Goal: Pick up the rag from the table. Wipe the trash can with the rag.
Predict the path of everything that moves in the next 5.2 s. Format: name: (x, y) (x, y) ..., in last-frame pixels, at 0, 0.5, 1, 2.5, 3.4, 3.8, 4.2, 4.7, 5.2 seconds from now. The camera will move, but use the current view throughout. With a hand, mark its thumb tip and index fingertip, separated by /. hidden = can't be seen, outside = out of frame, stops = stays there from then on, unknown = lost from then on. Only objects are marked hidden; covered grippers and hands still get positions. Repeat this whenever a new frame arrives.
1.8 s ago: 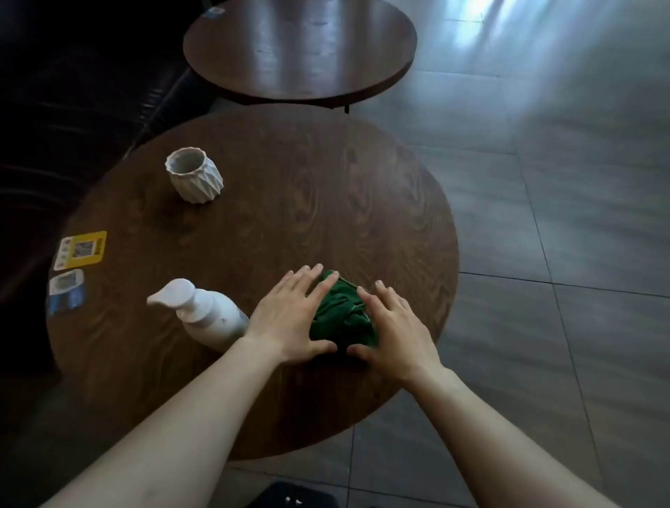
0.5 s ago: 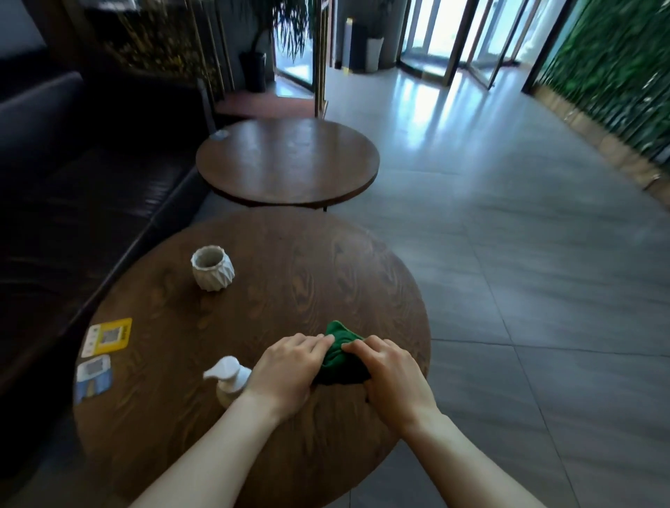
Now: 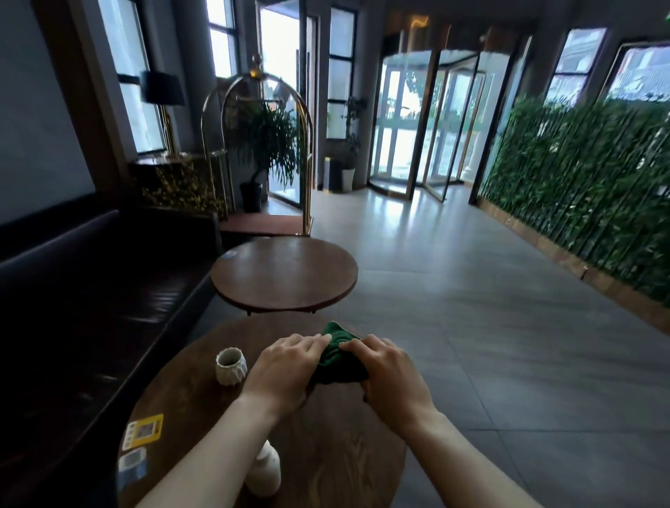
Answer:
green rag: (337, 354) (304, 377) outside outside outside outside outside outside outside
left hand: (313, 368)/(330, 326) (268, 404)/(289, 334) outside outside outside outside outside outside outside
right hand: (361, 368)/(339, 341) (344, 399)/(309, 355) outside outside outside outside outside outside outside

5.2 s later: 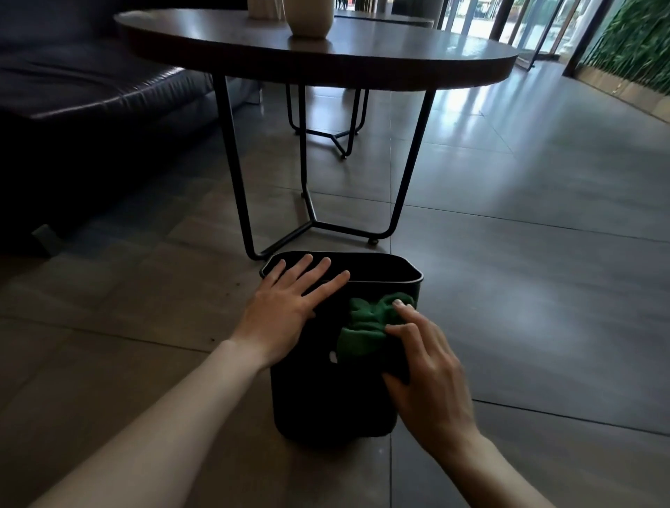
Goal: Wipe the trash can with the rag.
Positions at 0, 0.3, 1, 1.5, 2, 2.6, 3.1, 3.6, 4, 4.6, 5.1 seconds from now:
green rag: (375, 333) (339, 307) (340, 351) (358, 325) (362, 305) (368, 300) (352, 294) (354, 354) (356, 406) (361, 391) (355, 359)
black rectangular trash can: (338, 348) (331, 343) (336, 342) (337, 340) (338, 340) (337, 342) (317, 340) (317, 344) (328, 346) (326, 344) (323, 340)
left hand: (310, 310)/(342, 267) (304, 298)/(337, 263) (304, 302)/(341, 267) (304, 303)/(342, 269) (306, 302)/(341, 268) (305, 307)/(340, 271) (269, 312)/(299, 268) (272, 317)/(308, 278) (284, 318)/(322, 281) (278, 319)/(314, 279) (285, 316)/(318, 278)
right hand: (385, 371)/(388, 335) (328, 353)/(315, 317) (327, 384)/(312, 370) (341, 347)/(326, 324) (351, 329)/(338, 304) (370, 318)/(359, 294) (357, 306)/(347, 281) (336, 380)/(321, 371) (336, 446)/(328, 441) (348, 423)/(330, 420) (340, 391)/(316, 375)

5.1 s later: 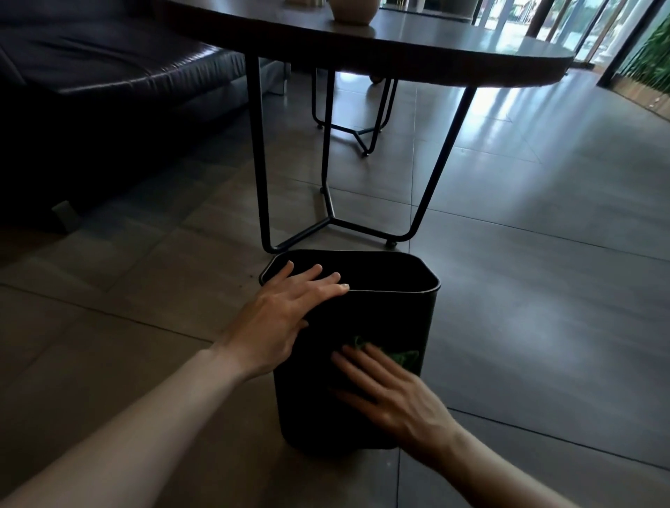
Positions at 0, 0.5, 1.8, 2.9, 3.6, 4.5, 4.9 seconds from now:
green rag: (375, 369) (381, 326) (432, 371) (328, 364) (344, 393) (338, 389) (342, 378)
black rectangular trash can: (347, 349) (344, 350) (328, 375) (319, 364) stops
left hand: (305, 318)/(344, 281) (303, 315)/(342, 277) (274, 316)/(303, 280) (293, 306)/(313, 250) (287, 311)/(302, 255) (286, 317)/(303, 263) (287, 316)/(304, 263)
right hand: (357, 401)/(332, 382) (369, 356)/(352, 338) (432, 358)/(398, 338) (324, 401)/(308, 345) (327, 425)/(306, 386) (328, 399)/(297, 376) (313, 436)/(291, 377)

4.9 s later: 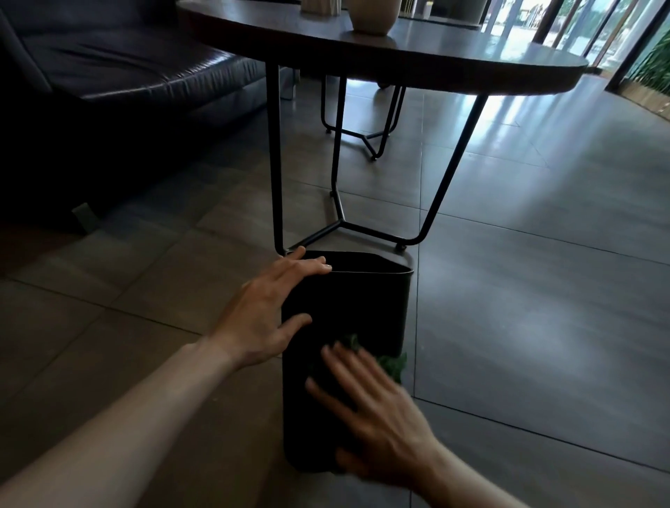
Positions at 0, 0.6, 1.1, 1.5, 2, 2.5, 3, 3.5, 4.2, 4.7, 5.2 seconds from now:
green rag: (361, 377) (369, 341) (372, 353) (415, 400) (432, 350) (426, 361) (403, 344) (380, 421) (370, 434) (351, 433) (374, 380)
black rectangular trash can: (344, 359) (344, 360) (346, 362) (339, 362) (324, 373) (363, 395) (363, 407) (368, 410) (367, 406) stops
left hand: (309, 315)/(327, 265) (308, 317)/(328, 267) (308, 323)/(328, 272) (301, 321)/(320, 273) (268, 327)/(297, 288) (328, 327)/(347, 259) (330, 370)/(346, 300) (326, 362)/(339, 297) stops
right hand: (332, 434)/(311, 375) (343, 367)/(332, 331) (341, 381)/(322, 351) (424, 387)/(407, 364) (419, 323)/(384, 305) (394, 325)/(368, 311) (405, 338)/(391, 284) (340, 476)/(339, 413) (363, 455)/(334, 433) (334, 462)/(306, 441) (353, 412)/(337, 377)

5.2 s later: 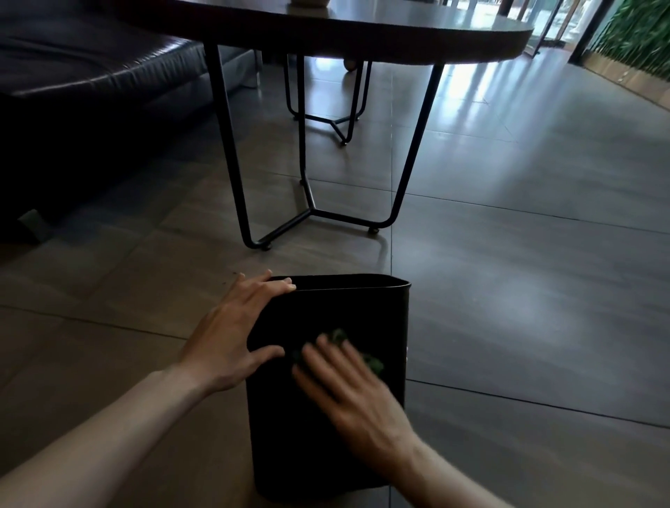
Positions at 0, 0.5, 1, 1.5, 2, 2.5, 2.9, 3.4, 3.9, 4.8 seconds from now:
green rag: (338, 363) (351, 359) (472, 290) (422, 351) (388, 354) (349, 302) (321, 414) (312, 413) (315, 400) (315, 370)
black rectangular trash can: (327, 385) (328, 387) (322, 397) (299, 403) (302, 408) (294, 403) (297, 398) (292, 397) (292, 390) (289, 397)
left hand: (284, 350)/(292, 282) (285, 351)/(293, 283) (271, 362)/(288, 300) (229, 368)/(244, 304) (303, 344)/(315, 273) (291, 321)/(312, 274) (274, 314)/(293, 272) (266, 315)/(284, 272) (283, 334)/(295, 273) (270, 321)/(286, 267)
right hand: (320, 397)/(300, 363) (329, 384)/(312, 351) (498, 287)/(470, 243) (416, 328)/(381, 308) (370, 329)/(342, 303) (349, 315)/(362, 277) (289, 460)/(256, 438) (279, 465)/(255, 416) (284, 454)/(253, 430) (298, 400)/(272, 371)

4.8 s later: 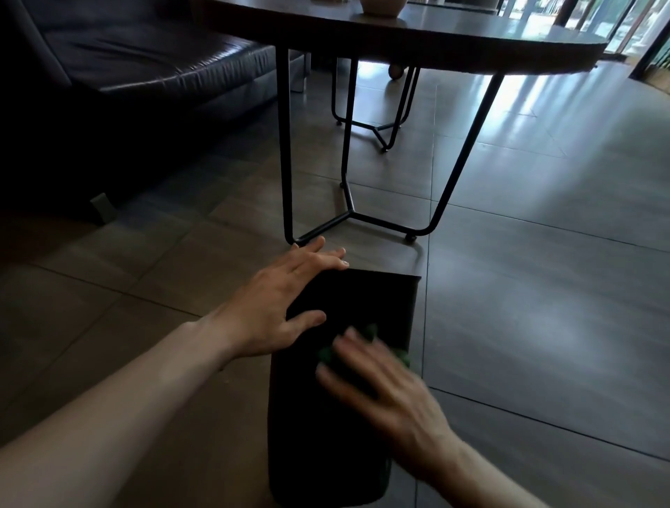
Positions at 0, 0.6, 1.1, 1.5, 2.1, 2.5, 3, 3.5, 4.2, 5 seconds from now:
green rag: (363, 363) (348, 401) (338, 424) (350, 324) (347, 362) (373, 333) (380, 378) (396, 429) (448, 333) (465, 351)
black rectangular trash can: (339, 385) (339, 387) (337, 386) (334, 387) (329, 385) (330, 389) (326, 387) (321, 385) (314, 369) (376, 309)
left hand: (324, 312)/(344, 261) (320, 313)/(343, 263) (316, 316)/(338, 264) (305, 312)/(335, 263) (309, 314)/(332, 267) (306, 316)/(330, 267) (297, 313)/(321, 265) (290, 313)/(314, 268) (263, 328)/(291, 294) (318, 323)/(316, 294)
right hand: (344, 391)/(324, 359) (329, 427)/(300, 404) (318, 459)/(303, 449) (324, 354)/(325, 320) (318, 398)/(307, 375) (353, 359)/(346, 330) (370, 399)/(353, 375) (396, 419)/(385, 394) (443, 326)/(408, 291) (450, 329)/(443, 314)

